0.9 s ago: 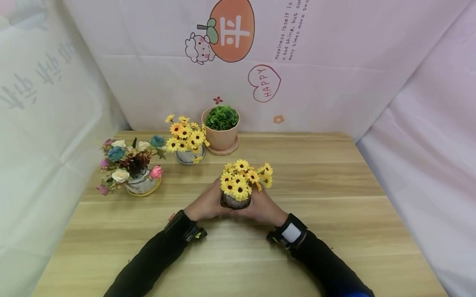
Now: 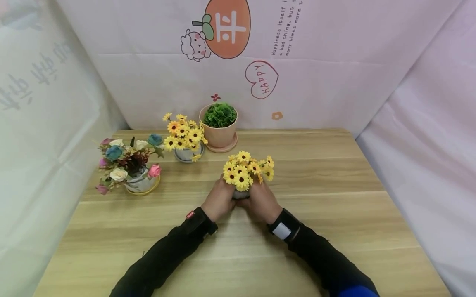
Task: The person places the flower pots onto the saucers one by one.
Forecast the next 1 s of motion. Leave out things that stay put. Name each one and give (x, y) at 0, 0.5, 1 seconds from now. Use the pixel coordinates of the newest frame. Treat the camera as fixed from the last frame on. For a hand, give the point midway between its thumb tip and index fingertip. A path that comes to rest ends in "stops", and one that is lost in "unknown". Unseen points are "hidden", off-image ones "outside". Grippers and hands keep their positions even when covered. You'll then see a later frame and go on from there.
gray flower pot with yellow daisies: (242, 181) (247, 170) (250, 159)
left hand: (239, 194) (242, 182) (247, 170)
right hand: (241, 190) (249, 185) (255, 179)

